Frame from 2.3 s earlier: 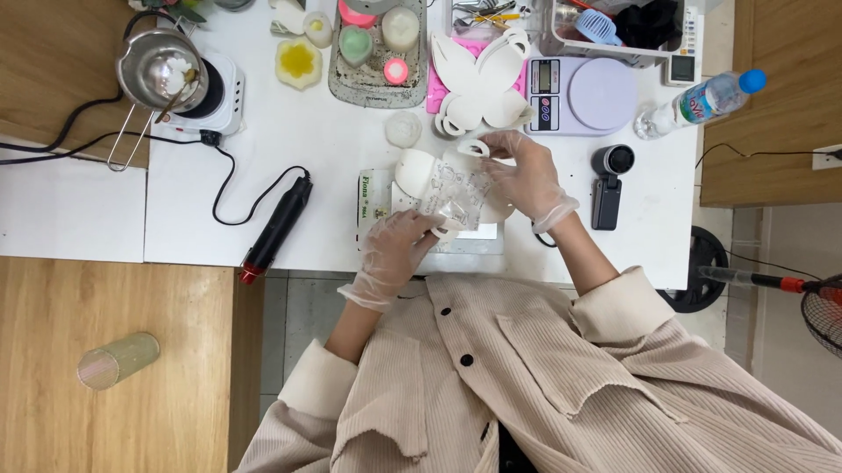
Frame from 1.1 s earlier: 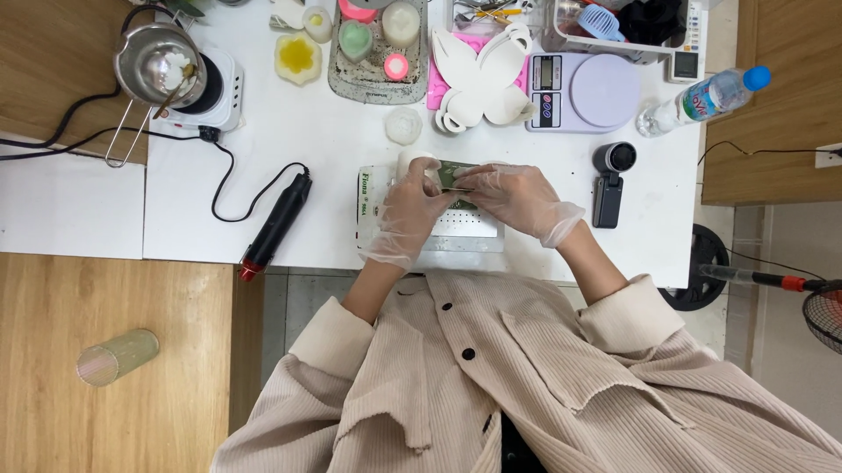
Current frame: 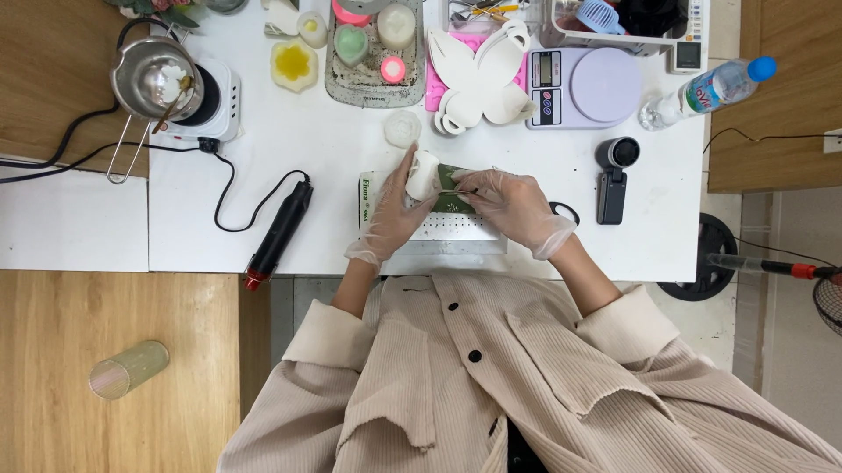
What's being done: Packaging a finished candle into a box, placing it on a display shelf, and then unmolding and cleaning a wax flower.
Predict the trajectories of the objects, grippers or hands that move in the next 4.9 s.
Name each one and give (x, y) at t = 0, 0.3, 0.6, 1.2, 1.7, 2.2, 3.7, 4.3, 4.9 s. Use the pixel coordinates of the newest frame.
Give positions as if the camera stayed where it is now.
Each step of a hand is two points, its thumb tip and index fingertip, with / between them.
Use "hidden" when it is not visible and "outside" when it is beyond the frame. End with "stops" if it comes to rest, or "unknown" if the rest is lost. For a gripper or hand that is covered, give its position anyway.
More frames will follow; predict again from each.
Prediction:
green and white leaf-print gift box: (441, 184) (440, 184) (443, 187) (453, 191) (455, 189) (457, 188) (468, 195) (447, 230) (434, 205)
white candle in clear wrap: hidden hidden hidden hidden hidden hidden hidden (446, 247) (422, 211)
left hand: (439, 201)/(413, 143) (440, 193)/(418, 135) (435, 188)/(435, 148) (461, 208)/(448, 151) (460, 209)/(435, 154) (453, 193)/(446, 169) (439, 197)/(457, 187) (386, 217)/(371, 201) (422, 230)/(389, 200)
right hand: (466, 201)/(463, 184) (466, 198)/(463, 178) (465, 197)/(461, 184) (472, 191)/(469, 175) (473, 191)/(478, 162) (474, 200)/(472, 173) (512, 170)/(500, 162) (469, 201)/(443, 193) (468, 206)/(462, 193)

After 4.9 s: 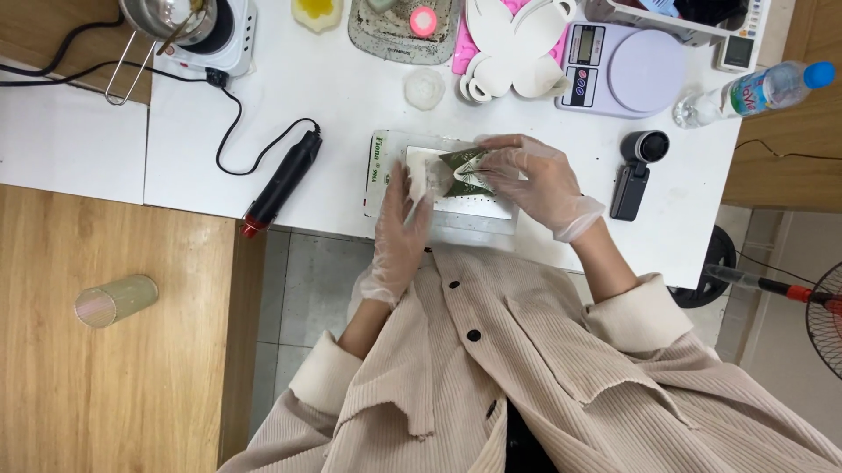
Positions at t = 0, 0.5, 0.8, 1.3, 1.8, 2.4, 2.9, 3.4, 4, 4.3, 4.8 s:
green and white leaf-print gift box: (450, 175) (458, 169) (456, 169) (461, 170) (466, 170) (474, 173) (478, 172) (486, 173) (598, 94) (644, 125) (729, 145)
left hand: (433, 200)/(402, 163) (439, 188)/(431, 146) (448, 200)/(433, 158) (435, 194)/(436, 150) (440, 199)/(443, 153) (470, 169)/(460, 151) (456, 174)/(471, 164) (469, 174)/(469, 163) (524, 85)/(522, 45) (644, 104)/(610, 32) (648, 117)/(651, 73)
right hand: (486, 181)/(482, 166) (475, 176)/(477, 160) (474, 174)/(478, 161) (487, 180)/(482, 166) (485, 177)/(484, 167) (497, 168)/(495, 154) (490, 167)/(493, 174) (519, 160)/(523, 127) (654, 116)/(612, 68) (703, 115)/(642, 83) (828, 169)/(737, 111)

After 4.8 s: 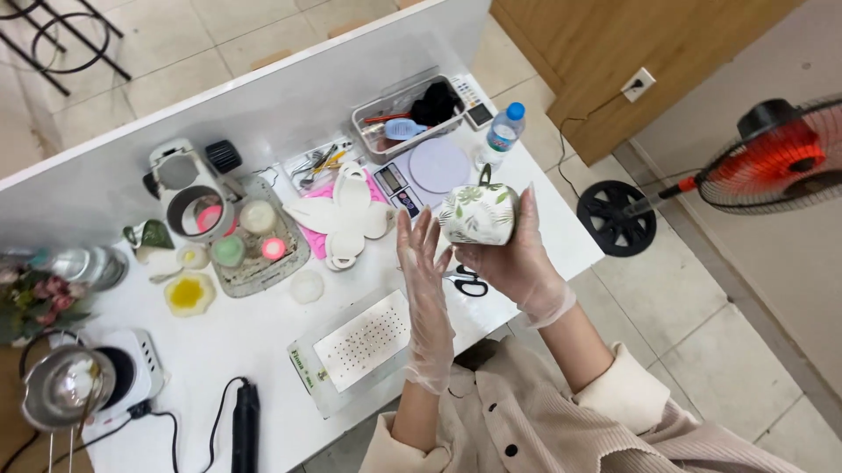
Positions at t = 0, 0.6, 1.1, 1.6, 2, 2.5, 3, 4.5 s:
green and white leaf-print gift box: (479, 213) (595, 142) (814, 22) outside outside outside outside outside
left hand: (409, 247)/(404, 210) (549, 135)/(589, 122) (776, 8)/outside outside outside outside outside outside
right hand: (535, 187)/(463, 195) (742, 163)/(647, 144) outside (831, 46)/(800, 51) outside outside outside outside

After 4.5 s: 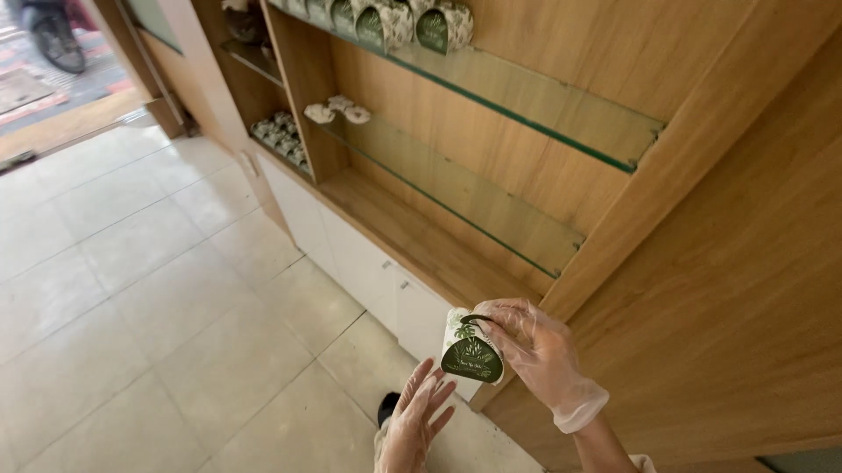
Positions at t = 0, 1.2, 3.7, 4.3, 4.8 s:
green and white leaf-print gift box: (472, 349) (407, 47) hidden hidden hidden
left hand: (427, 380)/(428, 362) (411, 110)/(374, 64) unknown
right hand: (487, 332)/(483, 312) (422, 27)/(422, 12) unknown

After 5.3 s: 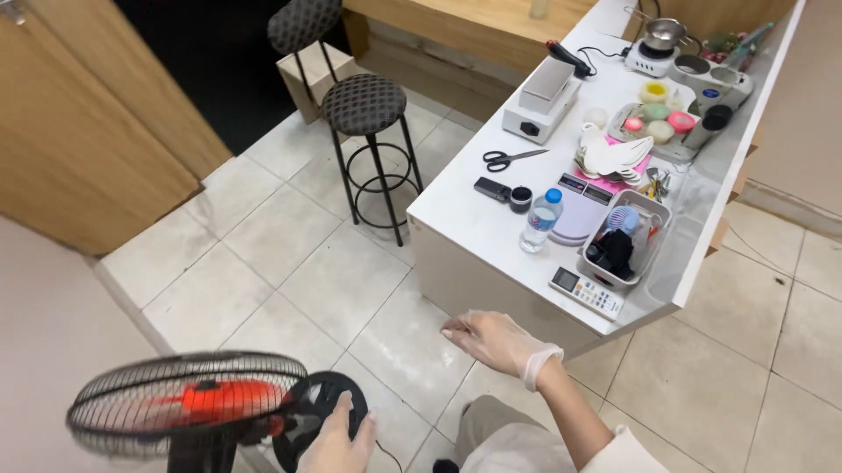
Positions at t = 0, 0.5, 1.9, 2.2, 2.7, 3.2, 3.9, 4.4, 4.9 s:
left hand: (373, 418)/(346, 399) (361, 263)/(352, 248) (470, 83)/(491, 85) (486, 84)/(507, 85) (533, 67)/(553, 71) (568, 13)/(571, 24) (558, 14)/(559, 27) (565, 15)/(564, 26) (601, 2)/(603, 14)
right hand: (448, 333)/(448, 331) (404, 155)/(407, 162) (502, 136)/(507, 127) (506, 143)/(512, 135) (525, 123)/(531, 120) (541, 84)/(547, 80) (548, 113)/(552, 107) (549, 120)/(552, 115) (579, 71)/(582, 72)

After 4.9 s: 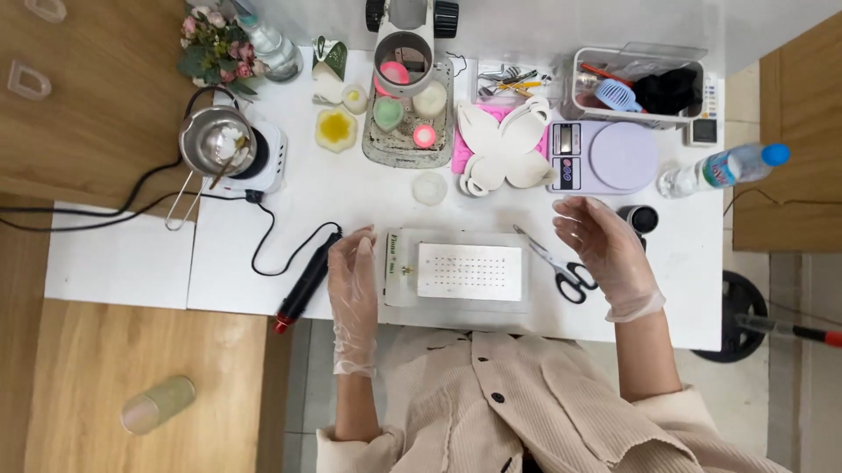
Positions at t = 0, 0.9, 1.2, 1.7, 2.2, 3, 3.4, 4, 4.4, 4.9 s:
large pink silicone mold with wax: (392, 78) (392, 78) (392, 78) (392, 78) (392, 76) (394, 74) (393, 63) (348, 108) (375, 204) (433, 241)
left hand: (366, 246)/(369, 236) (379, 171)/(371, 154) (392, 109)/(381, 73) (417, 105)/(398, 72) (421, 108)/(402, 75) (405, 78)/(389, 52) (408, 76)/(378, 53) (368, 113)/(327, 98) (399, 235)/(367, 168) (427, 265)/(390, 195)
right hand: (601, 204)/(575, 204) (566, 211)/(546, 212) (570, 196)/(550, 198) (582, 198)/(564, 199) (578, 190)/(560, 190) (622, 211)/(603, 209) (619, 195)/(600, 196) (562, 186)/(542, 191) (437, 203)/(429, 203) (474, 223)/(463, 232)

